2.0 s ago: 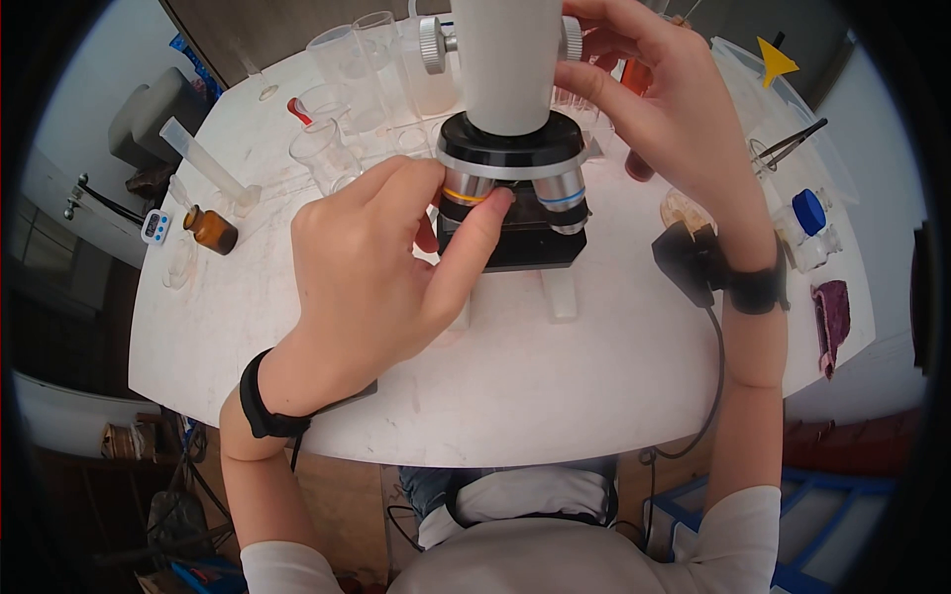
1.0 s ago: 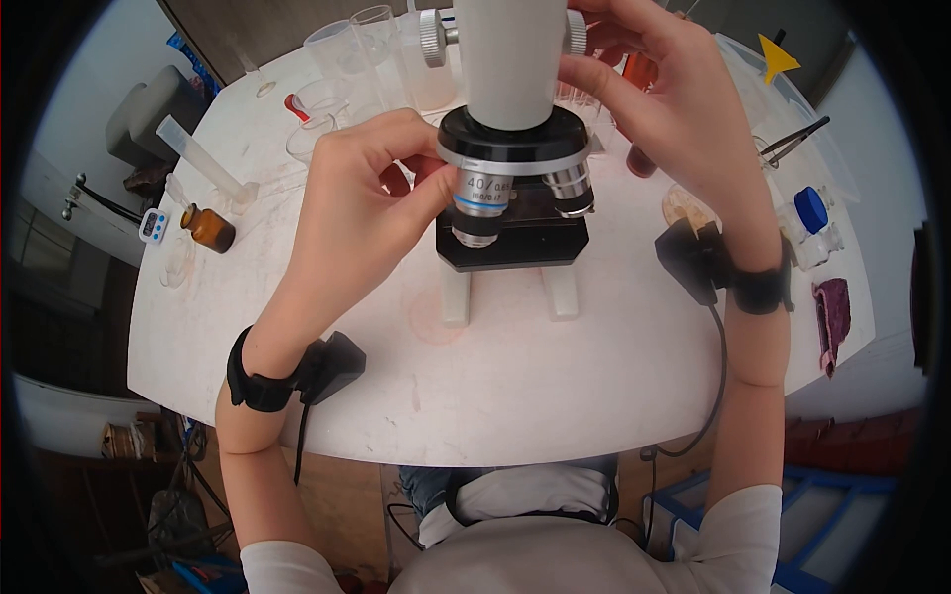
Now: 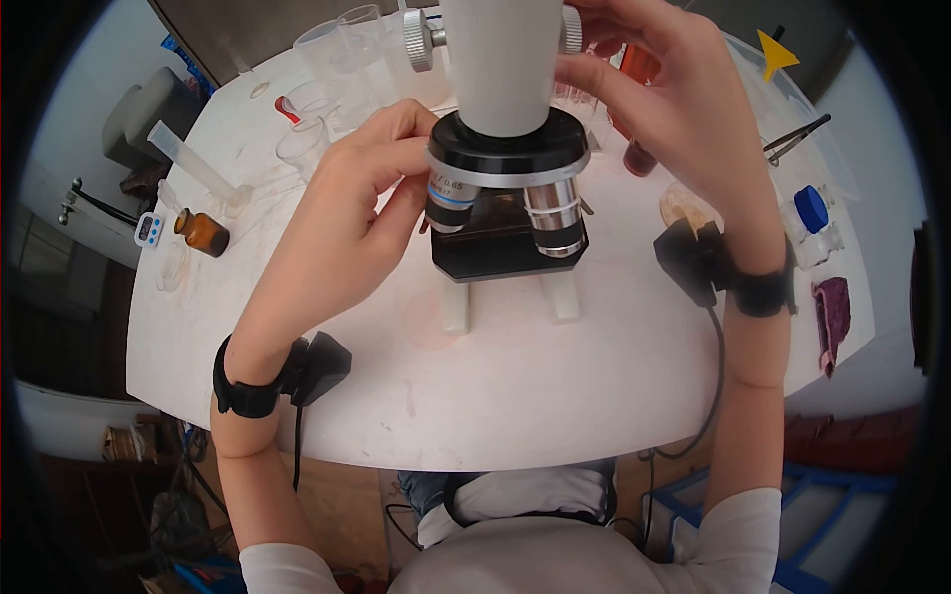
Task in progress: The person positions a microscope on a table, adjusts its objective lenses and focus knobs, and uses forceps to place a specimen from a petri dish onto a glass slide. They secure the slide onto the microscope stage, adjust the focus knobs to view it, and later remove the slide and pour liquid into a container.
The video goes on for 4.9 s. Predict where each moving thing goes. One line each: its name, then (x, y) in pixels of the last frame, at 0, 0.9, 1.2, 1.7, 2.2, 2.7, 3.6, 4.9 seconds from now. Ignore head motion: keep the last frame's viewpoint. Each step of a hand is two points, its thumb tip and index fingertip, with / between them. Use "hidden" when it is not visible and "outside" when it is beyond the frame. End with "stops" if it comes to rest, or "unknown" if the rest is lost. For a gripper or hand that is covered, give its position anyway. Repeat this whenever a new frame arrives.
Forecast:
silver objective lens with white ring: (554, 214) (566, 213) (524, 227) (471, 216) (469, 215) (468, 212) (446, 192) hidden
left hand: (418, 178)/(447, 169) (455, 222)/(435, 200) (453, 194)/(434, 180) (455, 164)/(470, 163) (431, 159)/(457, 147) (484, 238)/(457, 119) (453, 214)/(428, 135) (464, 170)/(458, 133)

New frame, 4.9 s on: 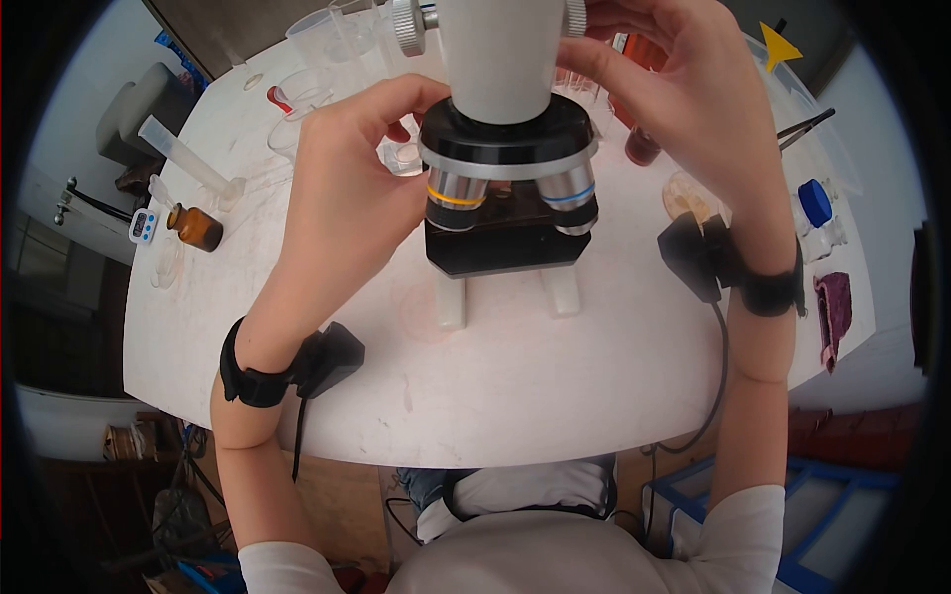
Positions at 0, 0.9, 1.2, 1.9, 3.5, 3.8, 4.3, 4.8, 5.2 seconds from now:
left hand: (462, 158)/(456, 119) (472, 189)/(439, 113) (456, 187)/(440, 116) (409, 190)/(429, 123) (477, 205)/(436, 124) (471, 201)/(436, 124) (466, 199)/(437, 126) (461, 201)/(436, 124) (490, 211)/(455, 125)

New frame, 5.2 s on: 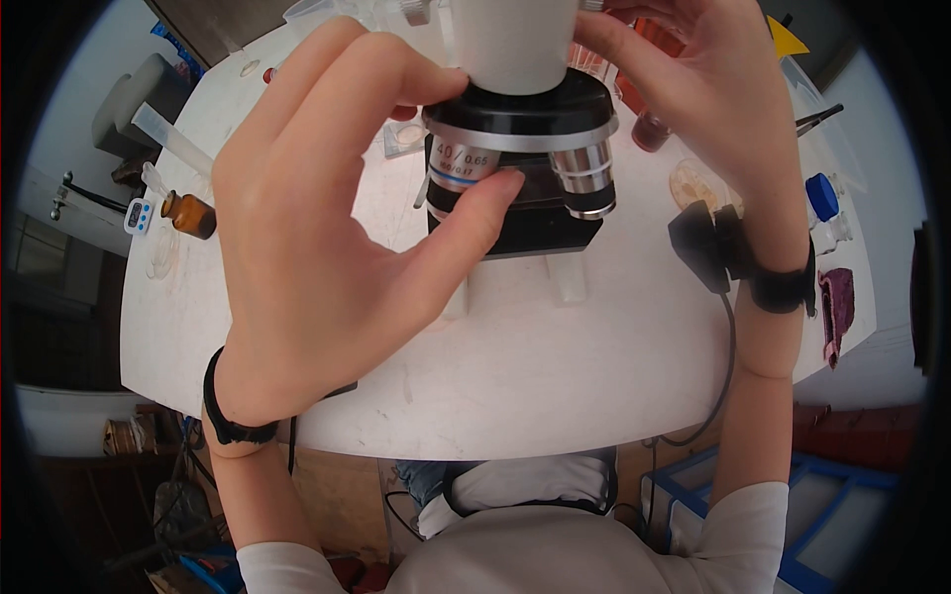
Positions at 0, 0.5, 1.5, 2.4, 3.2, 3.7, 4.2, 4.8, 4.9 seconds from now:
silver objective lens with white ring: (585, 178) (584, 179) (468, 188) (463, 184) (459, 182) stops
left hand: (503, 190)/(467, 96) (467, 174)/(449, 94) (440, 121)/(437, 84) (361, 92)/(396, 50) (472, 183)/(416, 206) (482, 179)/(418, 210) (477, 178)/(451, 209) (475, 183)/(470, 204) (479, 189)/(451, 183)

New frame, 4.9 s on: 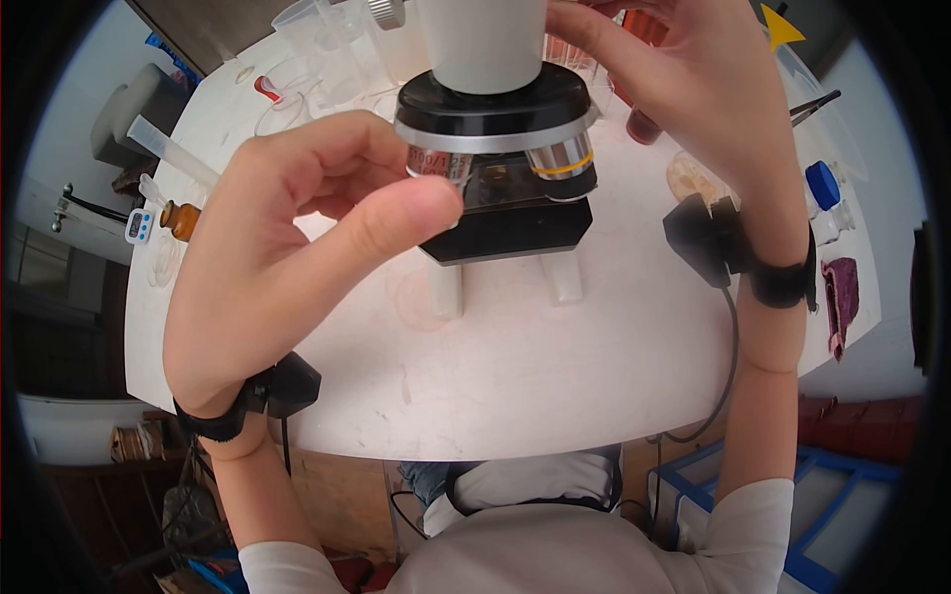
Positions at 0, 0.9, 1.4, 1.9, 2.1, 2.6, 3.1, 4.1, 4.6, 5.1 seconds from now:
left hand: (450, 191)/(431, 185) (446, 206)/(418, 150) (465, 213)/(413, 169) (442, 163)/(487, 151) (482, 180)/(467, 119) (430, 158)/(457, 136) (475, 161)/(471, 129) (436, 153)/(477, 151) (402, 160)/(480, 144) (406, 161)/(452, 119)

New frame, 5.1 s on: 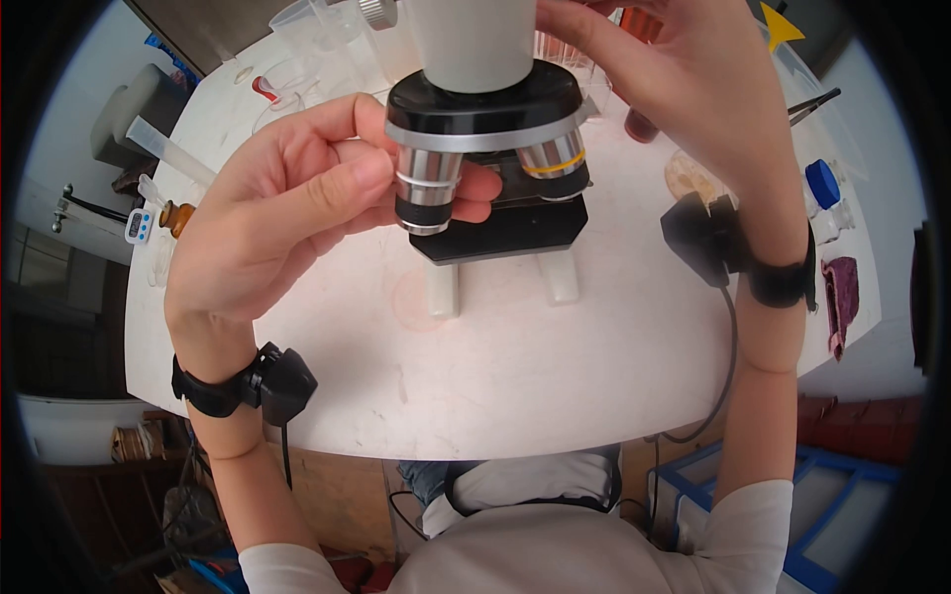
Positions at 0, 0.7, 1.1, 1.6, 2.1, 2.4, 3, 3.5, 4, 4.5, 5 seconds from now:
silver objective lens with white ring: (426, 187) (431, 186) (431, 185) (429, 182) (433, 184) (431, 185) (431, 185) (433, 183) (430, 187) (435, 185) (458, 193)
left hand: (398, 161)/(447, 119) (413, 174)/(461, 126) (412, 199)/(448, 141) (446, 199)/(465, 122) (413, 168)/(472, 140) (415, 197)/(463, 130) (396, 200)/(468, 145) (421, 198)/(449, 134) (401, 176)/(479, 158) (438, 193)/(465, 156) (448, 205)/(477, 154)

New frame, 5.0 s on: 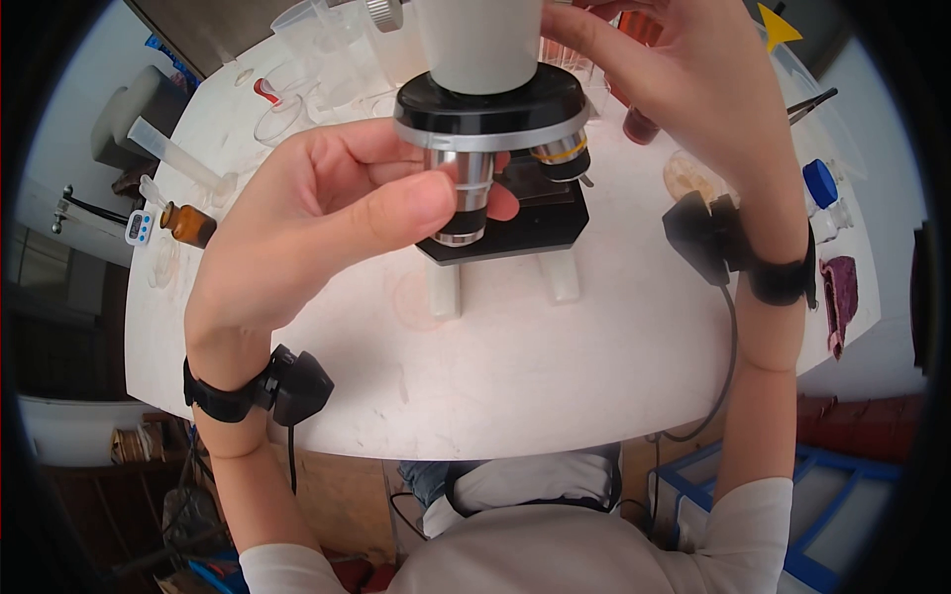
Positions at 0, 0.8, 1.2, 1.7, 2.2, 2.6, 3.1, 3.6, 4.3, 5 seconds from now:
silver objective lens with white ring: (461, 192) (439, 181) (435, 179) (437, 183) (432, 182) (441, 181) (443, 181) (444, 179) (446, 186) (446, 189)
left hand: (453, 202)/(479, 154) (452, 221)/(414, 77) (454, 215)/(415, 72) (431, 190)/(430, 125) (441, 205)/(449, 150) (441, 210)/(436, 152) (442, 214)/(436, 157) (453, 219)/(438, 149) (456, 178)/(461, 142) (435, 127)/(438, 52)
right hand: (542, 15)/outside (536, 10)/outside (537, 15)/outside (545, 5)/outside (536, 11)/outside (548, 5)/outside (541, 11)/outside (549, 13)/outside (540, 12)/outside (573, 154)/(517, 174)

